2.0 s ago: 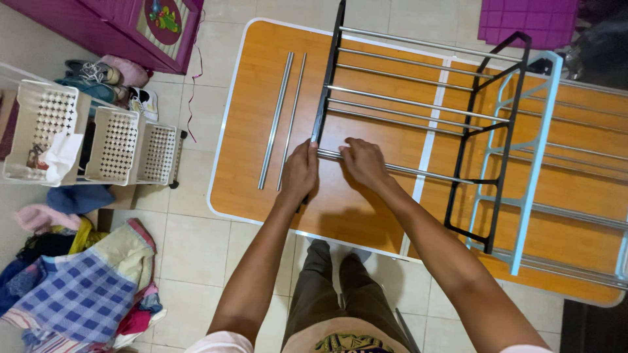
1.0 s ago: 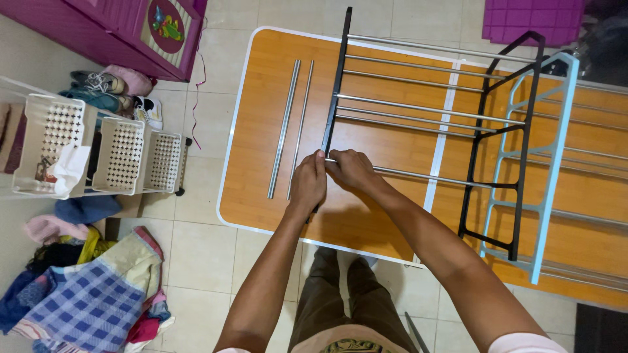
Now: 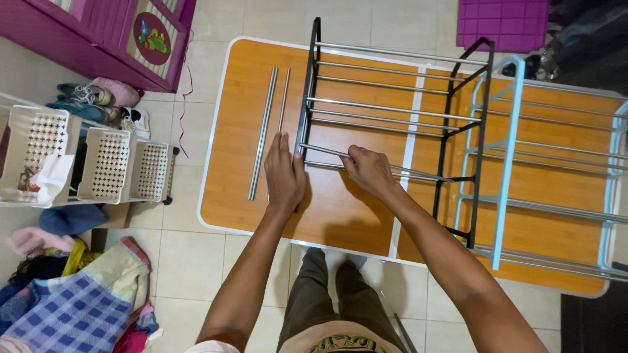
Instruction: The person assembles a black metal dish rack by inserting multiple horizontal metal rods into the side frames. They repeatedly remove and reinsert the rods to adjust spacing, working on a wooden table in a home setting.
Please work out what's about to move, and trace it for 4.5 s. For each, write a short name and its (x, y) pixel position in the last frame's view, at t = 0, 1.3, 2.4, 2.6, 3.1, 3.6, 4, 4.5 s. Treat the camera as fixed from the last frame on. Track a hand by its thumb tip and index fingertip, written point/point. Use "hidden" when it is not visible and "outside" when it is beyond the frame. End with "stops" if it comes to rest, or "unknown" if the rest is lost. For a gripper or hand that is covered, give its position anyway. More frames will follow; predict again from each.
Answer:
steel rod: (375, 163) (344, 146) (252, 123) (255, 125) (264, 127) (259, 130) stops
left hand: (298, 153)/(286, 134) (315, 154)/(290, 160) (236, 174)/(238, 169) (240, 171)/(242, 166) (251, 173)/(250, 168) (248, 173)/(241, 167) (260, 175)/(252, 165) (360, 178)/(356, 164)
right hand: (344, 158)/(354, 161) (371, 149)/(386, 146) (257, 119)/(258, 107) (262, 120)/(262, 111) (263, 123)/(263, 111) (250, 95)/(255, 76) (373, 134)/(376, 125) (478, 183)/(478, 173)

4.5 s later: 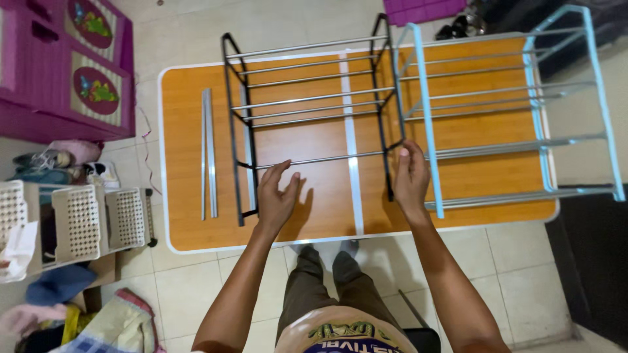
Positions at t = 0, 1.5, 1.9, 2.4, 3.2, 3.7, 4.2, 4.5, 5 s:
steel rod: (320, 160) (316, 163) (315, 166) (315, 166) (318, 170) (318, 170) (318, 170) (319, 173) (321, 177)
black rack frame: (314, 120) (313, 117) (312, 118) (312, 120) (313, 126) (313, 126) (308, 132) stops
left hand: (296, 176)/(290, 164) (386, 157)/(379, 155) (389, 158)/(379, 159) (385, 163)/(378, 158) (307, 161)/(298, 149) (227, 164)/(211, 158) (224, 168)/(229, 171) (222, 168)/(231, 181) (217, 168)/(229, 182)
right hand: (404, 152)/(405, 142) (404, 131)/(396, 139) (405, 133)/(399, 142) (403, 137)/(398, 144) (393, 141)/(402, 127) (336, 137)/(342, 123) (279, 156)/(283, 144) (261, 181)/(268, 177) (244, 185)/(248, 183)

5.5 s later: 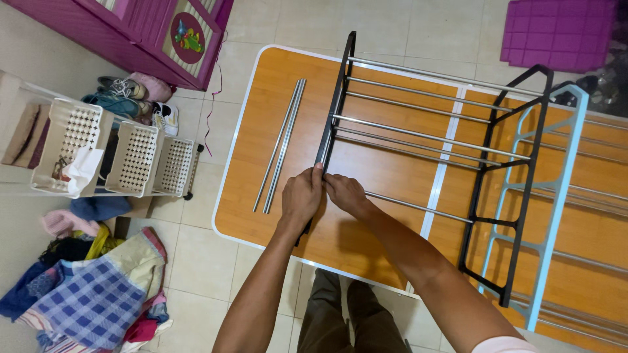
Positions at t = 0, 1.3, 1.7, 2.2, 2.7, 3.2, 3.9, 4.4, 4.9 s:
steel rod: (397, 201) (399, 183) (407, 187) (386, 184) (362, 171) (285, 142) (281, 137) (283, 139) (282, 147)
left hand: (319, 164)/(319, 180) (390, 183)/(389, 164) (401, 191)/(386, 185) (366, 185)/(344, 176) (329, 183)/(305, 187) (248, 184)/(246, 188) (273, 187)/(267, 180) (267, 187)/(265, 177) (266, 185)/(259, 176)
right hand: (323, 183)/(324, 180) (418, 196)/(424, 198) (418, 196)/(426, 201) (421, 202)/(443, 211) (394, 180)/(423, 176) (301, 131)/(310, 115) (287, 127)/(286, 120) (290, 131)/(291, 121) (286, 107)/(294, 93)

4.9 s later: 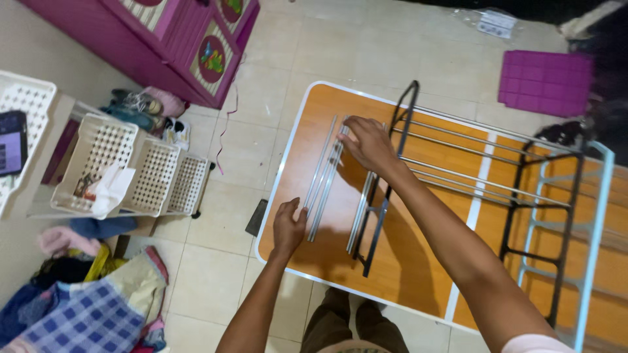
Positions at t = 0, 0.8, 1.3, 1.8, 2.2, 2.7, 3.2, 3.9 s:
steel rod: (485, 181) (485, 181) (485, 181) (485, 181) (473, 172) (470, 173) (468, 172) (472, 174)
black rack frame: (469, 199) (469, 199) (469, 199) (448, 186) (443, 187) (443, 189) (442, 187) (467, 193)
left hand: (305, 208)/(298, 199) (423, 218)/(420, 201) (501, 211)/(497, 194) (528, 200)/(522, 186) (548, 197)/(540, 193) (548, 200)/(530, 196) (545, 201)/(537, 198) (481, 172)/(476, 156)
right hand: (340, 136)/(346, 122) (522, 230)/(525, 220) (561, 214)/(560, 207) (546, 183)/(525, 187) (543, 182)/(520, 189) (546, 186)/(521, 192) (555, 183)/(517, 195) (561, 194)/(564, 187)

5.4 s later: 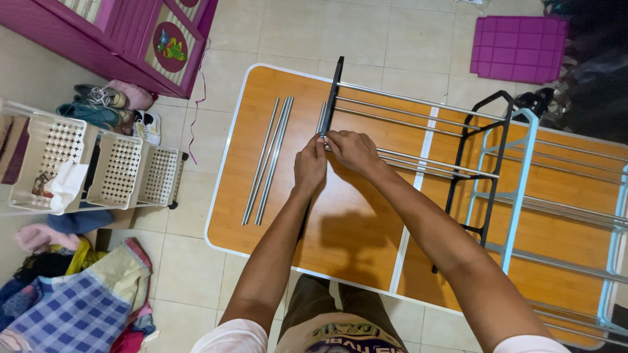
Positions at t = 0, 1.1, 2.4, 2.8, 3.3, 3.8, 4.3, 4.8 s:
steel rod: (408, 156) (423, 155) (433, 161) (424, 159) (380, 138) (295, 127) (257, 139) (263, 146)
left hand: (320, 138)/(321, 134) (331, 145)/(336, 128) (383, 153)/(370, 140) (381, 152)/(358, 147) (343, 142)/(321, 143) (254, 164)/(243, 172) (235, 194)/(235, 191) (246, 198)/(246, 192)
right hand: (327, 140)/(328, 136) (345, 142)/(349, 143) (417, 161)/(428, 161) (448, 172)/(468, 175) (422, 144)/(440, 143) (319, 113)/(330, 104) (267, 124)/(273, 114) (273, 134)/(273, 126)

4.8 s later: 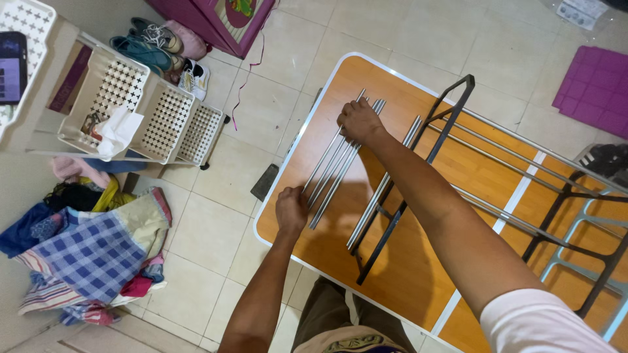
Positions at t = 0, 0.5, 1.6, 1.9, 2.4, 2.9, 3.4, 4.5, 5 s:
steel rod: (486, 205) (486, 205) (486, 205) (486, 205) (489, 200) (463, 188) (465, 192) (472, 197) (472, 197)
black rack frame: (493, 213) (493, 213) (493, 213) (493, 213) (472, 206) (465, 207) (473, 211) (494, 221) (494, 221)
left hand: (302, 195)/(303, 188) (305, 193)/(301, 185) (446, 217)/(444, 199) (507, 244)/(509, 225) (542, 243)/(542, 227) (555, 243)/(550, 234) (564, 245)/(554, 238) (532, 224)/(528, 204) (429, 170)/(417, 148)
right hand: (344, 133)/(347, 124) (339, 129)/(345, 121) (557, 254)/(560, 242) (599, 280)/(604, 269) (609, 239)/(587, 236) (604, 236)/(574, 237) (614, 241)/(581, 243) (624, 263)/outside (538, 227)/(546, 214)

